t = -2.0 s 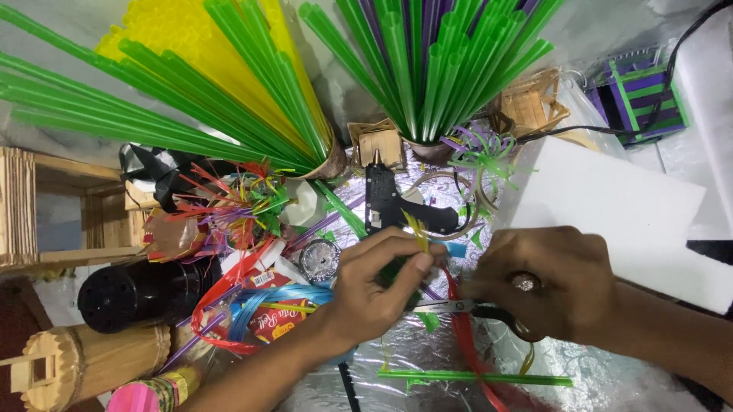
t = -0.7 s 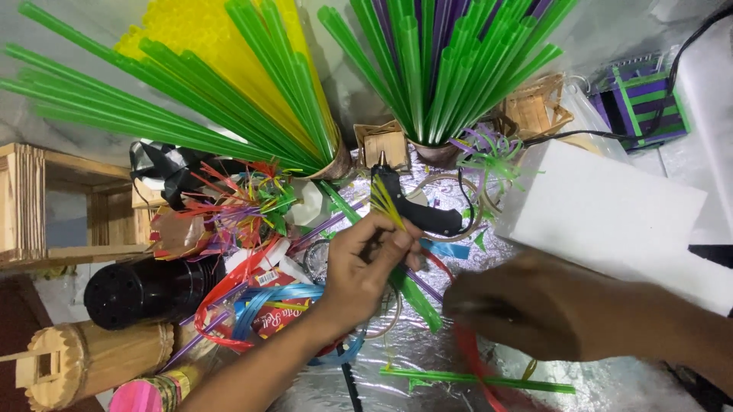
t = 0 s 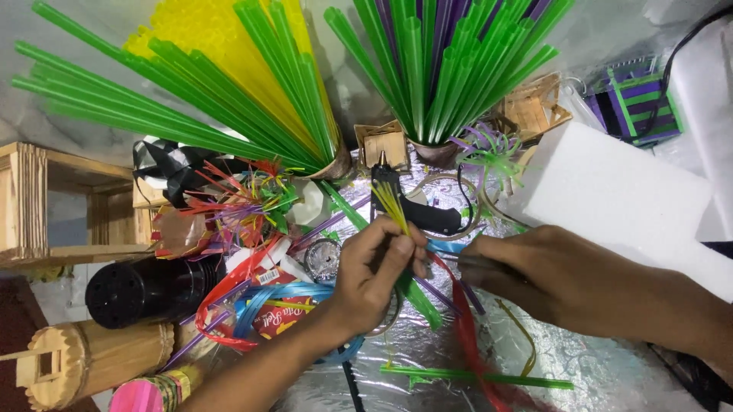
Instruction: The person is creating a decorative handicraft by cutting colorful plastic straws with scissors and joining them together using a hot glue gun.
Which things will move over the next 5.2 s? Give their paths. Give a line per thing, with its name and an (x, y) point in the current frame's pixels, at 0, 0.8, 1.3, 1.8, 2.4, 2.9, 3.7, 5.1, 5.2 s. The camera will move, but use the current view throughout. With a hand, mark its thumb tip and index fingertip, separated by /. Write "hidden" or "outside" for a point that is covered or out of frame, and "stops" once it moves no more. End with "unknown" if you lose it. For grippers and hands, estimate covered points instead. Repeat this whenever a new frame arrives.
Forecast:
orange-and-black handled scissors: (487, 265) (466, 257) (489, 252) (505, 253) (518, 251) (513, 254) (512, 259) (527, 241) (527, 241)
fringed yellow straw piece: (394, 209) (417, 214) (422, 225) (447, 225) (452, 221) (453, 221) (455, 226) (449, 222) (450, 222)
left hand: (406, 242)/(421, 247) (418, 240)/(428, 223) (424, 255)/(434, 233) (440, 254)/(442, 237) (442, 254)/(444, 232) (441, 254)/(440, 235) (440, 258)/(440, 241) (442, 256)/(444, 237) (443, 255)/(444, 237)
right hand: (470, 277)/(475, 286) (472, 272)/(455, 249) (476, 271)/(450, 234) (485, 268)/(458, 230) (486, 267)/(466, 224) (482, 269)/(462, 233) (478, 271)/(458, 248) (479, 266)/(457, 243) (480, 263)/(457, 244)

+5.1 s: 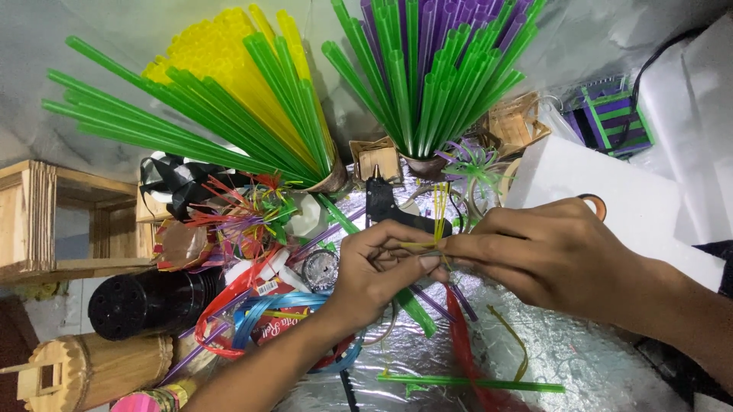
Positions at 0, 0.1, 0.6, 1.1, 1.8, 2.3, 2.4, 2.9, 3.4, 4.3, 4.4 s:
orange-and-black handled scissors: (510, 246) (510, 246) (510, 237) (548, 213) (518, 247) (508, 240) (506, 240) (501, 249) stops
fringed yellow straw piece: (439, 230) (439, 230) (444, 226) (448, 225) (427, 211) (429, 217) (430, 218) (433, 227) (441, 239) stops
left hand: (433, 262)/(434, 245) (433, 262)/(434, 244) (433, 254)/(411, 247) (436, 255)/(410, 249) (426, 246)/(420, 232) (427, 252)/(422, 240) (426, 253)/(421, 241) (429, 255)/(420, 244) (432, 261)/(426, 249) stops
right hand: (466, 270)/(446, 250) (468, 267)/(446, 250) (473, 254)/(452, 240) (508, 217)/(485, 206) (480, 270)/(461, 233) (475, 259)/(452, 212) (473, 261)/(452, 210) (471, 272)/(452, 228) (473, 265)/(445, 243) (466, 268)/(445, 244) (464, 269)/(447, 245)

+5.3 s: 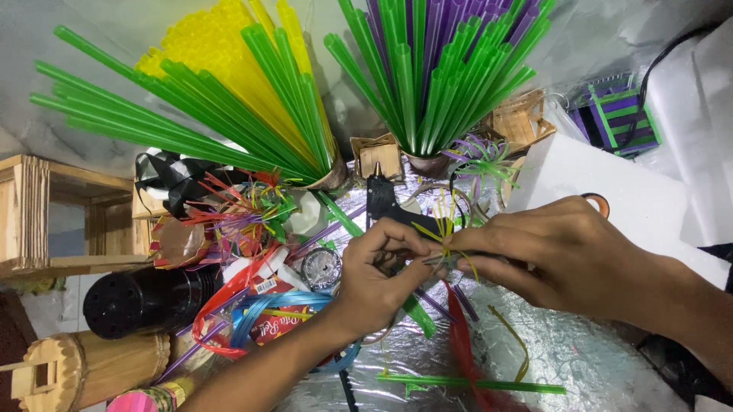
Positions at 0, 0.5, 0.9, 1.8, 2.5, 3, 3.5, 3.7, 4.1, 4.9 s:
orange-and-black handled scissors: (504, 257) (504, 258) (510, 250) (523, 230) (534, 253) (511, 248) (504, 249) (501, 250) (501, 246) (495, 249)
fringed yellow straw piece: (444, 240) (442, 242) (444, 241) (450, 233) (435, 219) (438, 224) (447, 229) (446, 231) (444, 223) (442, 223)
left hand: (437, 260)/(422, 253) (438, 265)/(413, 258) (441, 264)/(407, 261) (440, 259)/(395, 261) (432, 249)/(416, 233) (435, 254)/(429, 235) stops
right hand: (468, 271)/(449, 249) (468, 270)/(443, 247) (468, 268)/(453, 251) (489, 235)/(460, 222) (509, 276)/(495, 258) (477, 274)/(462, 226) (470, 267)/(455, 232) (469, 266)/(456, 234) (468, 266)/(461, 227) (461, 267)/(452, 231)

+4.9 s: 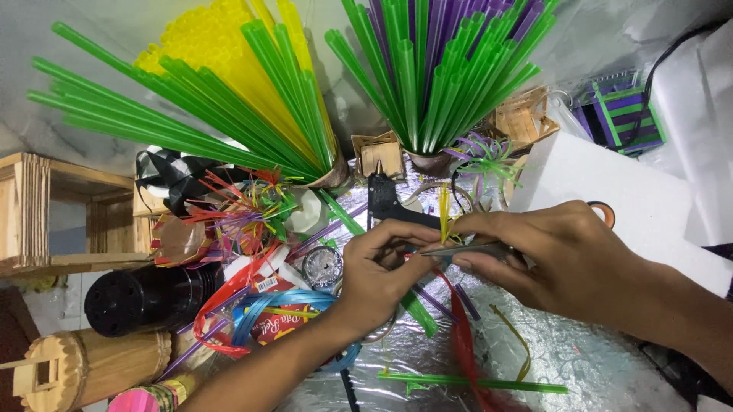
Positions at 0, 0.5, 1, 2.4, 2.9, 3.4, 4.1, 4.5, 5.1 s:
orange-and-black handled scissors: (498, 248) (498, 250) (510, 243) (499, 240) (495, 246) (505, 242) (557, 219) (540, 243) (523, 230)
fringed yellow straw piece: (444, 222) (447, 232) (453, 224) (444, 219) (448, 227) (449, 232) (456, 233) (442, 226) (440, 222)
left hand: (438, 256)/(435, 235) (441, 257)/(437, 237) (441, 255)/(417, 252) (438, 252)/(424, 232) (441, 257)/(427, 237) (442, 256)/(423, 246) (448, 262)/(410, 261) (437, 252)/(417, 236) (435, 247)/(430, 231)
right hand: (463, 267)/(455, 230) (461, 264)/(452, 243) (476, 254)/(454, 245) (463, 261)/(459, 221) (460, 262)/(455, 238) (466, 259)/(454, 246) (506, 226)/(486, 213) (498, 264)/(489, 240) (486, 245)/(488, 204)

